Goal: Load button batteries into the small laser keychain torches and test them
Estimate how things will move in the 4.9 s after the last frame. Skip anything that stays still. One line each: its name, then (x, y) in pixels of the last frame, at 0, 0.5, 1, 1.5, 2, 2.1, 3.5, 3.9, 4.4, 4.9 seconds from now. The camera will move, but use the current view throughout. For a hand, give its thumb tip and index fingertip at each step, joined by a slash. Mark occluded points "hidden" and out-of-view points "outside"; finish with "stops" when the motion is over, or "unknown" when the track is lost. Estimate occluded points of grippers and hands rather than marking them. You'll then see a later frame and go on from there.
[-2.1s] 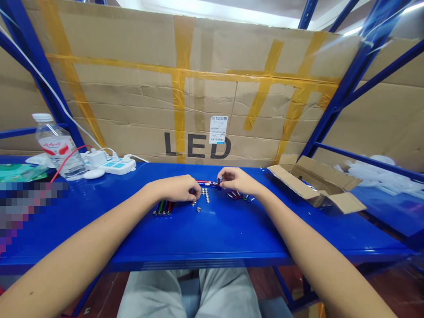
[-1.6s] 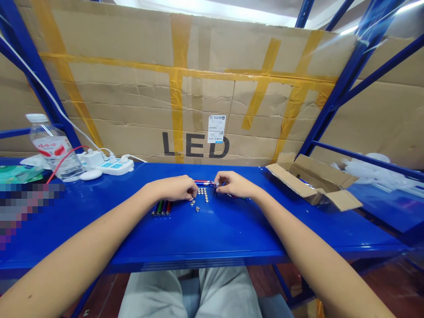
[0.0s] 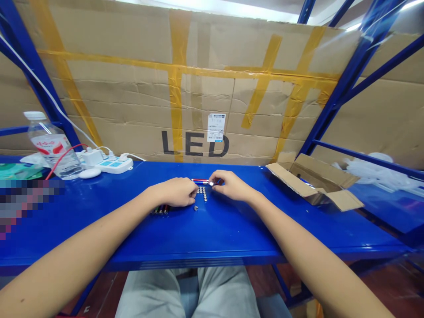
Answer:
silver button battery: (194, 200) (205, 184) (206, 181) hidden hidden hidden hidden hidden hidden hidden
silver button battery: (189, 203) (189, 203) (189, 203) (189, 201) (188, 202) (188, 201) (206, 180) hidden hidden hidden
left hand: (192, 200)/(191, 201) (202, 188)/(204, 190) (202, 180)/(205, 181) (185, 202)/(189, 202) (185, 203)/(182, 203) (185, 203)/(184, 203) (205, 180)/(210, 181) (206, 179)/(207, 181) (209, 177)/(206, 179) (211, 181)/(209, 181)
right hand: (215, 186)/(210, 185) (215, 186)/(210, 185) (213, 186)/(210, 183) (214, 186)/(210, 184) (213, 188)/(209, 186) (214, 188)/(209, 186) (209, 187)/(208, 183) (207, 185)/(209, 181) (209, 181)/(208, 179) (209, 180)/(206, 180)

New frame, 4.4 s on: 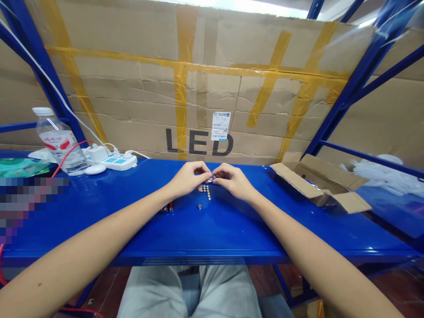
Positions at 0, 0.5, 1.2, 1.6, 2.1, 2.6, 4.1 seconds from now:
purple laser keychain torch: (213, 178) (214, 178) (220, 173) (216, 176) stops
small silver torch end cap: (199, 206) (199, 206) (200, 203) (209, 176) stops
left hand: (214, 175)/(210, 178) (216, 179)/(213, 180) (200, 206)/(204, 202) (207, 179)/(209, 181) stops
right hand: (213, 180)/(212, 178) (214, 178)/(210, 179) (221, 172)/(216, 170) (218, 174)/(212, 175) (215, 179)/(213, 175) (213, 178)/(210, 178) (213, 179)/(217, 179)

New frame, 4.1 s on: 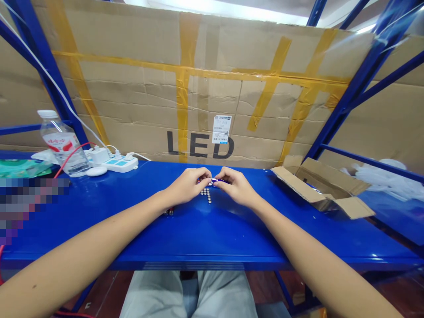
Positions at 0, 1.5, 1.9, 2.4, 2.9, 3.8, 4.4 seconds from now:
purple laser keychain torch: (215, 180) (196, 171) (195, 180) (207, 182) (209, 182) (212, 183) (209, 172)
purple torch cover: hidden hidden (229, 198) (217, 182) (217, 183) (215, 184) (220, 176)
left hand: (210, 180)/(211, 182) (197, 162)/(198, 163) (207, 170)/(207, 172) (218, 184)/(218, 183) (214, 182)/(214, 184) (210, 188)/(211, 181) (207, 175)/(208, 172)
right hand: (214, 183)/(218, 182) (228, 195)/(233, 196) (231, 201)/(231, 202) (216, 184)/(219, 186) (217, 178)/(222, 181) (214, 187)/(215, 192) (223, 174)/(221, 175)

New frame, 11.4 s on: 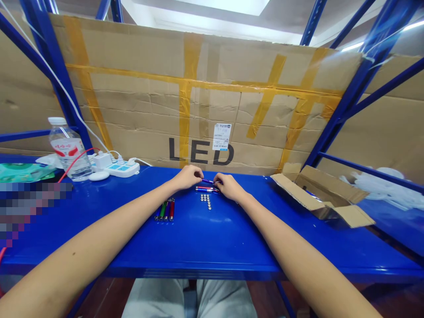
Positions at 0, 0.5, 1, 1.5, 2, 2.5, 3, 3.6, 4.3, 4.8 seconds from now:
left hand: (201, 180)/(204, 180) (199, 184)/(202, 184) (200, 185)/(203, 186) (202, 187)/(208, 187) (203, 186)/(208, 185) (199, 183)/(204, 186) (198, 184)/(202, 185) (188, 184)/(189, 186) (177, 197)/(177, 197) (182, 200)/(178, 195)
right hand: (217, 183)/(213, 183) (220, 187)/(214, 187) (215, 191)/(214, 189) (213, 189)/(211, 186) (213, 190)/(209, 185) (214, 189)/(209, 186) (214, 190)/(208, 186) (212, 185)/(209, 182) (177, 218)/(172, 213) (181, 230)/(185, 229)

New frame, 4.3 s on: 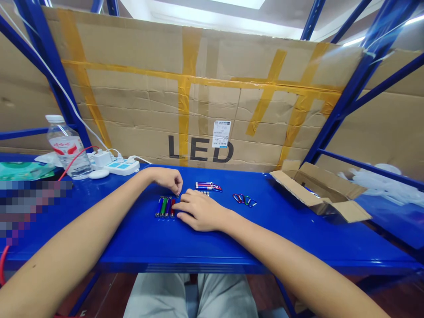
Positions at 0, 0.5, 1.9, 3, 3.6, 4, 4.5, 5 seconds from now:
red laser keychain torch: (173, 208) hidden (221, 185) (214, 192) stops
silver button battery: hidden hidden hidden (202, 192) (212, 189) hidden hidden hidden
silver button battery: hidden hidden hidden (199, 205) (199, 205) (200, 204) (205, 193) (214, 191)
left hand: (178, 194)/(178, 195) (182, 197)/(179, 192) (204, 206)/(204, 209) (200, 194)/(200, 196) (208, 192)/(211, 194) (195, 202)/(204, 207) (201, 197)/(201, 200) (212, 193)/(216, 195)
right hand: (178, 215)/(173, 211) (182, 227)/(186, 226) (223, 192)/(222, 186) (219, 201)/(215, 196) stops

